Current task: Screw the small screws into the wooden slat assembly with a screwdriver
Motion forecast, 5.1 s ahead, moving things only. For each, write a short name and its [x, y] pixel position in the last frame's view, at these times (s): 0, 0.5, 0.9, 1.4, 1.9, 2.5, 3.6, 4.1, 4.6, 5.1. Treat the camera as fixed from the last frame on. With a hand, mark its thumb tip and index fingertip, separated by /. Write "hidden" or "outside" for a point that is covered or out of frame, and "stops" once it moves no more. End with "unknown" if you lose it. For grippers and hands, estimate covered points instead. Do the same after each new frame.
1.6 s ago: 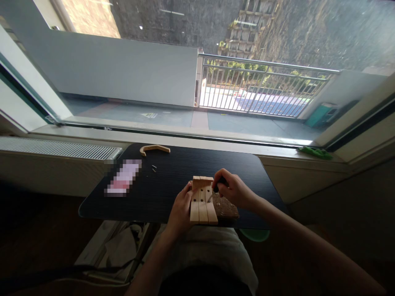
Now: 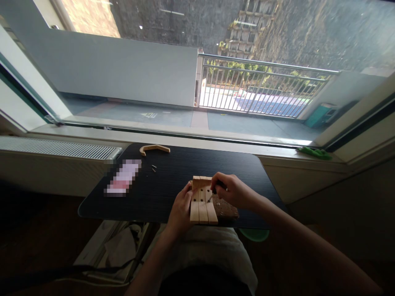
right hand: [217, 188]/[213, 190] [211, 189]/[212, 191] [212, 190]/[210, 193] [210, 190]/[214, 191] [205, 186]/[213, 189] [204, 182]/[215, 187] [213, 189]/[212, 192] [219, 195]/[206, 193] [213, 195]/[204, 191] [202, 190]/[203, 191]

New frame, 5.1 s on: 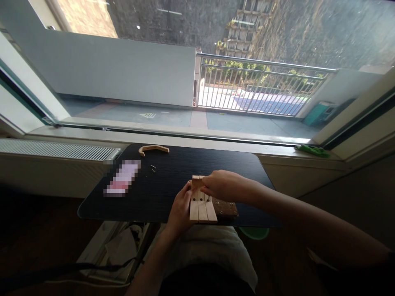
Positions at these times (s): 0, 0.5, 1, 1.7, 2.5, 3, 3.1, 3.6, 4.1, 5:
right hand: [201, 189]/[203, 190] [199, 182]/[202, 179] [210, 189]/[207, 188] [212, 191]/[211, 190] [204, 190]/[206, 187] [205, 189]/[213, 190] [206, 191]/[213, 189] [211, 194]/[205, 188] [211, 190]/[208, 191] [203, 189]/[207, 185]

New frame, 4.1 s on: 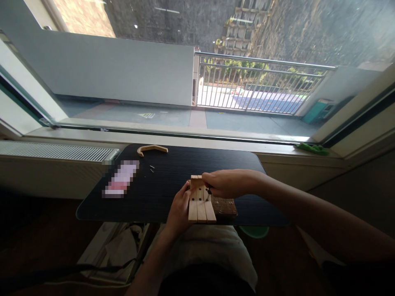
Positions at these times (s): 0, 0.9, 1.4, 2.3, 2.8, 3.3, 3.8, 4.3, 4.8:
right hand: [211, 190]/[207, 191] [202, 189]/[206, 185] [201, 187]/[199, 183] [220, 189]/[207, 189] [213, 190]/[203, 188] [206, 191]/[203, 188] [210, 191]/[207, 184] stops

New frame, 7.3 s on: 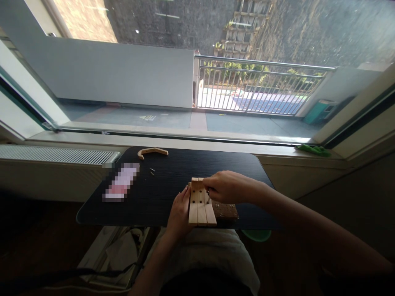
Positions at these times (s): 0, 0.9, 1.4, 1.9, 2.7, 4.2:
right hand: [208, 191]/[203, 191] [203, 189]/[205, 191] [200, 190]/[207, 190] [208, 187]/[209, 187] [208, 189]/[209, 190] [201, 184]/[211, 188]

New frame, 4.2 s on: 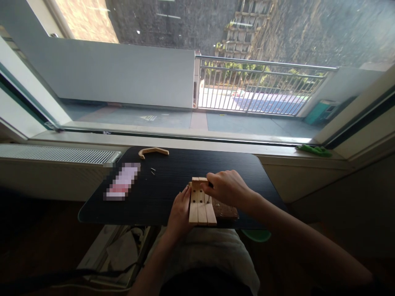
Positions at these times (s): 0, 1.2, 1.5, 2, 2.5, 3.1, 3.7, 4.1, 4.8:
right hand: [202, 183]/[211, 187] [210, 193]/[206, 191] [209, 192]/[209, 192] [208, 191]/[211, 191] [205, 193]/[212, 188] [208, 189]/[206, 186] [209, 196]/[203, 193] [211, 195]/[203, 191] [207, 192]/[203, 191]

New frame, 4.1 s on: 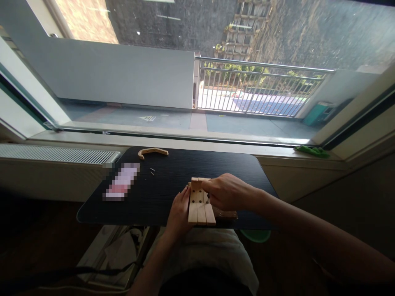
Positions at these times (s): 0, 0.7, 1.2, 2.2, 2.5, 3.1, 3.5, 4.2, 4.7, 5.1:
right hand: [211, 195]/[202, 191] [206, 192]/[203, 192] [204, 188]/[209, 190] [211, 193]/[209, 194] [210, 193]/[208, 194] [207, 191]/[206, 193] [205, 190]/[207, 193] [215, 191]/[210, 188] [219, 190]/[207, 192] [219, 192]/[207, 194]

